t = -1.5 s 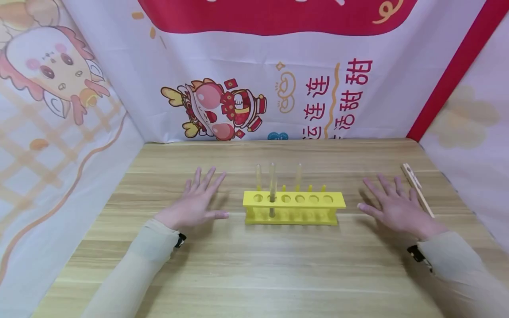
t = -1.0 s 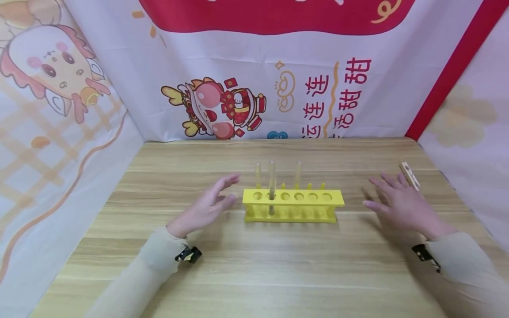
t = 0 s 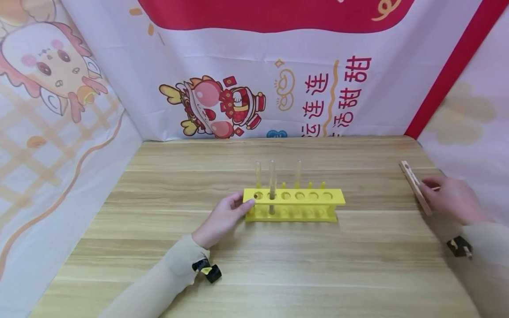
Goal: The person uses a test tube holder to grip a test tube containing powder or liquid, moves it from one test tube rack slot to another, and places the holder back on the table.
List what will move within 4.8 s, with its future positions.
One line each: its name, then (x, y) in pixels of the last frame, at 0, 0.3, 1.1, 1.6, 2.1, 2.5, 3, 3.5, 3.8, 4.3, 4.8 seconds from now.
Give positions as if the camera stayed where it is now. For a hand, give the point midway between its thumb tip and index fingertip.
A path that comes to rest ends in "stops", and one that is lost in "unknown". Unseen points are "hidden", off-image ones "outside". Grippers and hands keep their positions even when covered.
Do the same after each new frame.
wooden test tube holder: (415, 186) (415, 187) (413, 181) (421, 173) (405, 162) (382, 164) (342, 172) (312, 178) (305, 177) (299, 178) (297, 184)
right hand: (414, 182) (415, 181) (408, 185) (413, 177) (402, 165) (377, 171) (336, 182) (309, 187) (302, 185) (297, 186) (295, 192)

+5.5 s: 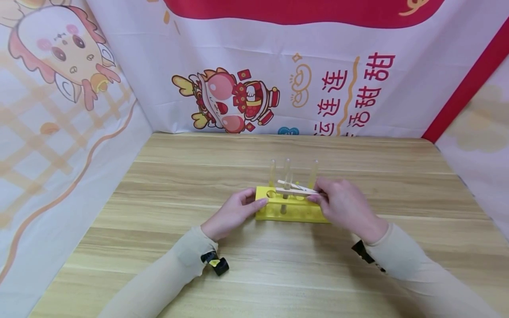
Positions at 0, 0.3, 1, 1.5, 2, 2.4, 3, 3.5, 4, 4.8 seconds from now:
wooden test tube holder: (313, 192) (312, 194) (313, 190) (318, 184) (329, 171) (341, 166) (344, 175) (341, 177) (336, 181) (330, 191)
glass test tube with dark contents: (287, 185) (287, 186) (287, 184) (291, 180) (296, 170) (306, 157) (311, 167) (309, 171) (305, 177) (300, 186)
right hand: (308, 200) (307, 201) (307, 198) (310, 192) (319, 181) (330, 175) (338, 182) (335, 184) (331, 187) (323, 196)

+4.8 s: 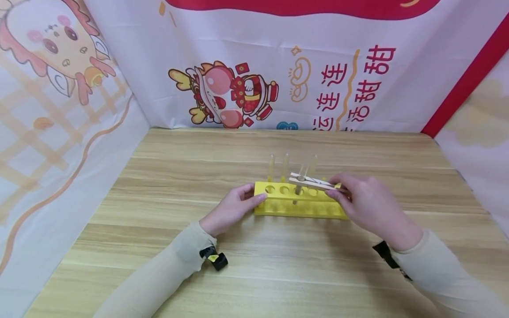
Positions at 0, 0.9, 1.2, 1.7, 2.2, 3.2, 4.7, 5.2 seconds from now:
wooden test tube holder: (329, 186) (327, 191) (326, 191) (327, 192) (328, 190) (333, 181) (365, 166) (385, 171)
right hand: (323, 192) (321, 196) (321, 196) (324, 196) (325, 195) (330, 187) (355, 169) (377, 176)

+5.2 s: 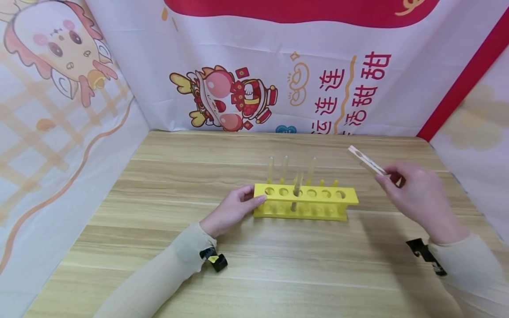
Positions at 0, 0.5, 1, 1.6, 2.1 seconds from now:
wooden test tube holder: (382, 172) (407, 184) (420, 193) (424, 197) (427, 200)
right hand: (374, 177) (400, 189) (415, 201) unknown

